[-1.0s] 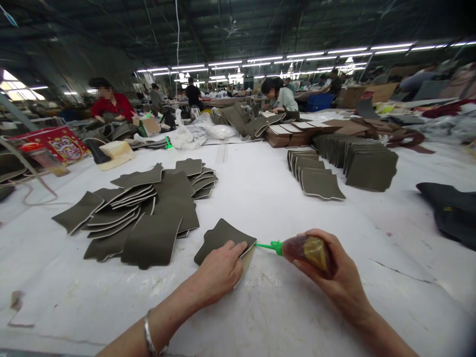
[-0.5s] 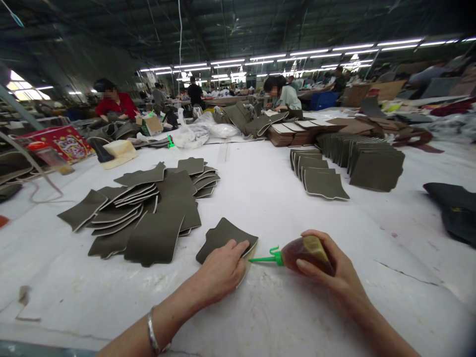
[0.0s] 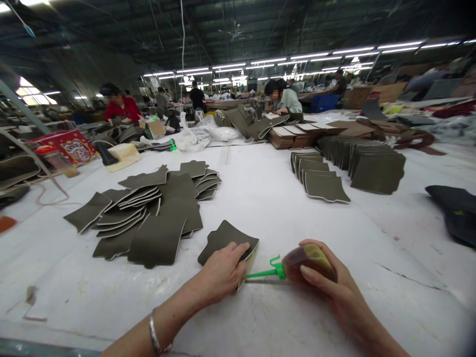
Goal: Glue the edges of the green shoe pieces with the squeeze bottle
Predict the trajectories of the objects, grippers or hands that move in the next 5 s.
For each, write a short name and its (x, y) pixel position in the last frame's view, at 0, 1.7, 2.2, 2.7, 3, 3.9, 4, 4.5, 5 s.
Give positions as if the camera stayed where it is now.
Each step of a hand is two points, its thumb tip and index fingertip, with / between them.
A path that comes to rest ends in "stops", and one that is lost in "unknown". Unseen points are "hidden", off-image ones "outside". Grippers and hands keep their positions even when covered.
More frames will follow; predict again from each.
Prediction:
squeeze glue bottle with green nozzle: (306, 265) hidden hidden (402, 266) (398, 265) (380, 276) (387, 276) stops
olive green shoe piece: (228, 248) (216, 190) (214, 190) hidden hidden hidden hidden hidden hidden
olive green shoe piece: (181, 197) (181, 197) (179, 200) (249, 277) (249, 275) (244, 256) stops
left hand: (242, 259)/(250, 246) (239, 190)/(237, 182) (210, 201)/(216, 201) (263, 318)/(263, 293) (269, 321)/(268, 285) (262, 292)/(276, 264) (265, 292)/(291, 272) (275, 293)/(301, 287) (280, 293)/(299, 289)

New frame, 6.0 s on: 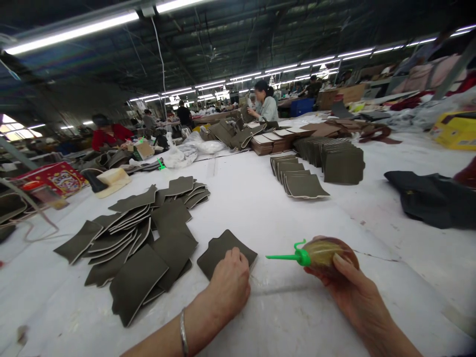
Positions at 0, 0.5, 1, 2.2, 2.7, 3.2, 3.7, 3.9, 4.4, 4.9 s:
squeeze glue bottle with green nozzle: (327, 257) (303, 264) (280, 260) (288, 258) (284, 280) (281, 286) (287, 269) (288, 268) (290, 261) (289, 264)
left hand: (241, 279)/(243, 267) (236, 263)/(252, 254) (235, 265)/(248, 263) (236, 266)/(248, 258) (235, 266)/(247, 256) (236, 266)/(248, 253) stops
right hand: (332, 254)/(322, 241) (291, 272)/(302, 243) (272, 263)/(276, 241) (278, 262)/(285, 242) (276, 275)/(282, 253) (274, 281)/(280, 259) (280, 272)/(285, 251) (281, 267)/(286, 247) stops

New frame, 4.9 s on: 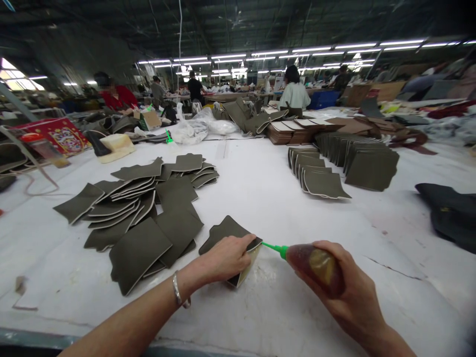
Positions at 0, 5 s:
squeeze glue bottle with green nozzle: (313, 266) (350, 285)
olive green shoe piece: (139, 253) (223, 255)
left hand: (246, 253)/(260, 240) (244, 277)/(246, 263)
right hand: (304, 268)/(314, 248) (335, 286)/(345, 256)

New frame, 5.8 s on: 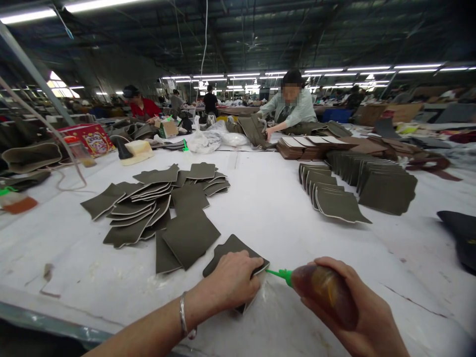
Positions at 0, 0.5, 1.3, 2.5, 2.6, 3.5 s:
squeeze glue bottle with green nozzle: (322, 290) (327, 281) (326, 293) (327, 301) (321, 312) (320, 298)
right hand: (309, 288)/(317, 264) (313, 280)/(322, 260) (313, 294)/(321, 273) (313, 303)/(322, 279) (310, 309)/(318, 282) (312, 301)/(320, 275)

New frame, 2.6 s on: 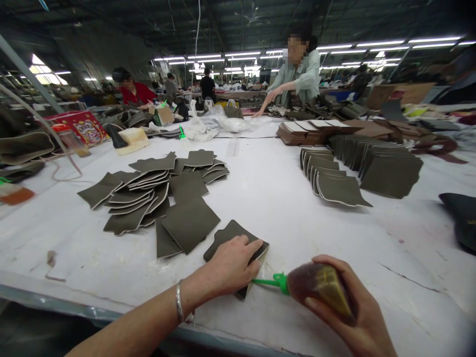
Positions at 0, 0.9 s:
squeeze glue bottle with green nozzle: (320, 290) (319, 277)

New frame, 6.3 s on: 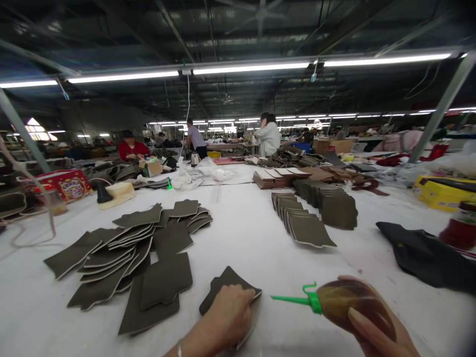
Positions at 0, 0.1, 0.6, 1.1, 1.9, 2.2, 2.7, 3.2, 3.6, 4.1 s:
squeeze glue bottle with green nozzle: (351, 306) (345, 312) (301, 308) (302, 312) (306, 317) (303, 329) (306, 332) (299, 348) (303, 341) (314, 313)
left hand: (245, 305)/(254, 309) (246, 307)/(256, 308) (247, 307)/(259, 302) (248, 310)/(259, 303) (247, 308)/(261, 299) stops
right hand: (348, 307)/(343, 282) (335, 310)/(339, 279) (289, 313)/(295, 284) (290, 314)/(295, 288) (297, 323)/(301, 297) (294, 333)/(297, 305) (297, 337)/(300, 309) (296, 345)/(298, 313) (298, 345)/(300, 313) (304, 318)/(310, 296)

